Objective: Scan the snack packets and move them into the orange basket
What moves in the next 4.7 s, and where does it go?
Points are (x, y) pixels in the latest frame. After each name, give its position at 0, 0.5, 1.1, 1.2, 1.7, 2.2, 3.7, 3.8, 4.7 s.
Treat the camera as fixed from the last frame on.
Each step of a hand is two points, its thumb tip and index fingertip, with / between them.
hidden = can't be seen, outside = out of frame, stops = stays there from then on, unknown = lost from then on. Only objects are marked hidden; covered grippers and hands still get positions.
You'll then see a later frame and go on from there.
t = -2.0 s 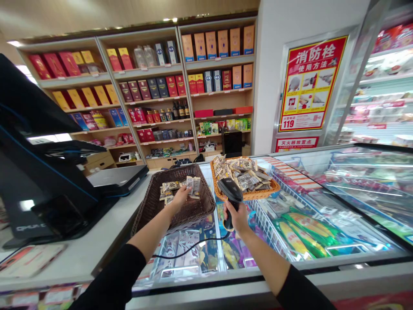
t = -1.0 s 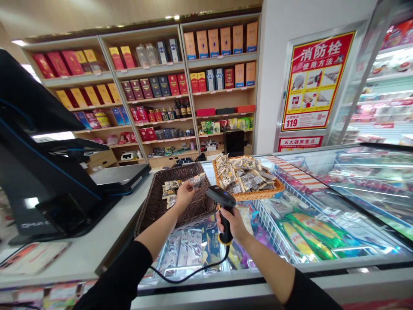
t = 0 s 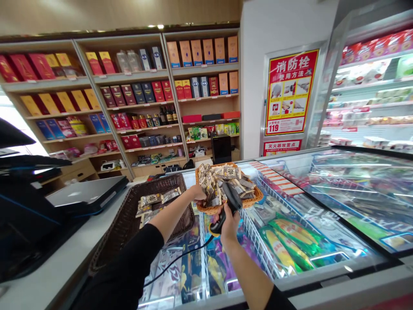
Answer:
black handheld barcode scanner: (229, 201) (223, 204) (197, 213) (198, 214) (192, 221) (219, 202) (214, 205) (214, 206) (203, 213)
clear and tan snack packet: hidden hidden (164, 196) (166, 197) (166, 195) (174, 190) hidden hidden hidden
clear and tan snack packet: hidden hidden hidden hidden hidden hidden (155, 206) (162, 207) (173, 199)
left hand: (205, 200)/(204, 197) (170, 205)/(167, 201) (164, 199)/(163, 201) (165, 199)/(165, 199) (164, 196)/(167, 195) (175, 190)/(174, 195) (159, 218)/(161, 213) (159, 226)/(163, 219) (171, 196)/(174, 197)
right hand: (225, 202)/(225, 204) (217, 207)/(217, 208) (192, 219)/(193, 219) (191, 223)/(192, 224) (187, 230)/(192, 235) (214, 204)/(214, 203) (208, 209)/(209, 208) (208, 209)/(209, 208) (198, 219)/(199, 221)

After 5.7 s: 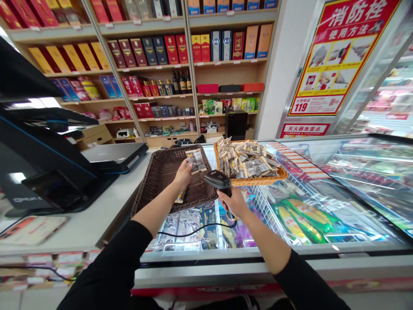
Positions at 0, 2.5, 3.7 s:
clear and tan snack packet: (180, 197) (179, 194) (195, 165)
left hand: (195, 162)/(194, 157) (184, 186)/(177, 184) (199, 173)/(197, 165)

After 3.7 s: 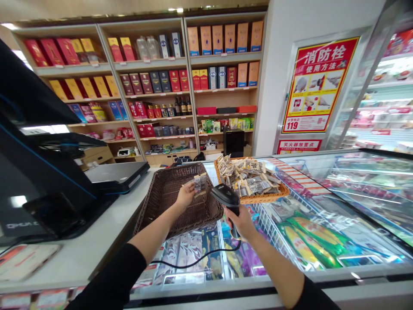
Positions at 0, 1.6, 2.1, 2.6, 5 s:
black handheld barcode scanner: (227, 201) (264, 188) (232, 199) (230, 202) (274, 191)
left hand: (203, 191)/(201, 183) (227, 160)/(227, 158) (192, 187)/(191, 185) (197, 182)/(195, 181) (221, 172)/(230, 166)
right hand: (224, 209)/(224, 213) (259, 187)/(256, 189) (229, 203)/(225, 204) (225, 208)/(222, 209) (269, 188)/(267, 194)

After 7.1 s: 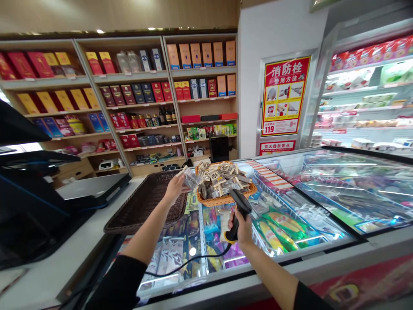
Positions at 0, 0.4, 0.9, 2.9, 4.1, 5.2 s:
black handheld barcode scanner: (239, 208) (197, 205) (194, 211) (199, 203) (198, 202) (249, 192)
clear and tan snack packet: (191, 178) (177, 193) (178, 192) (169, 208) (169, 208) hidden
clear and tan snack packet: hidden hidden hidden (173, 189) (169, 187) (162, 201)
left hand: (185, 175)/(189, 176) (173, 189)/(174, 188) (174, 191)/(174, 187) (175, 191)/(174, 191) (170, 195)/(169, 189) (213, 181)/(220, 174)
right hand: (235, 208)/(235, 213) (194, 211)/(197, 214) (191, 219)/(195, 221) (194, 208)/(195, 210) (194, 206)/(195, 208) (246, 192)/(246, 195)

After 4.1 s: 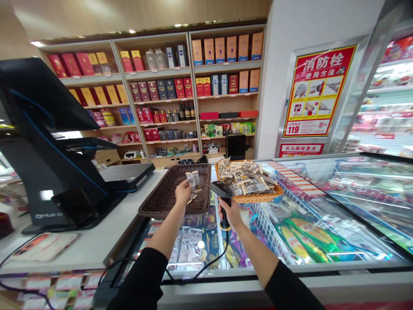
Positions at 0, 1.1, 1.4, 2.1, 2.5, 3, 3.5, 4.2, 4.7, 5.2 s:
black handheld barcode scanner: (223, 196) (275, 193) (277, 195) (216, 200) (217, 198) (229, 200) (264, 189) (238, 195) (221, 201) (222, 201)
clear and tan snack packet: (193, 179) (187, 191) (187, 191) hidden hidden hidden hidden hidden hidden hidden
clear and tan snack packet: hidden hidden (221, 164) (200, 180) (202, 181) (188, 185) (189, 191) hidden hidden hidden
left hand: (193, 187)/(191, 181) (235, 177)/(243, 171) (219, 164)/(219, 165) (196, 176)/(197, 176) (198, 176)/(200, 176) (188, 187)/(181, 179) (231, 194)/(235, 185) (208, 182)/(204, 181) (206, 183)/(203, 181) unknown
right hand: (219, 199)/(219, 202) (273, 192)/(271, 195) (273, 194)/(271, 194) (213, 204)/(216, 208) (213, 204)/(217, 209) (224, 200)/(225, 204) (260, 190)/(259, 190) (236, 198)/(234, 200) (219, 206)/(222, 210) (219, 206)/(222, 211)

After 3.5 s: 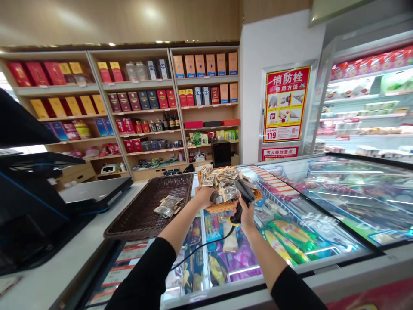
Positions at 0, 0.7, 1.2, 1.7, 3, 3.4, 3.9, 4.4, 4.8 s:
black handheld barcode scanner: (243, 196) (217, 205) (201, 213) (201, 214) (228, 201) (194, 210) (195, 211) (200, 210) (231, 198)
left hand: (212, 205)/(216, 195) (188, 194)/(184, 193) (186, 195)/(184, 194) unknown
right hand: (239, 198)/(239, 198) (214, 209)/(214, 210) (198, 219)/(202, 224) (198, 220)/(202, 225) (224, 203)/(223, 203) (193, 216)/(197, 220) (191, 219)/(197, 223) (197, 214)/(200, 217) (228, 199)/(227, 201)

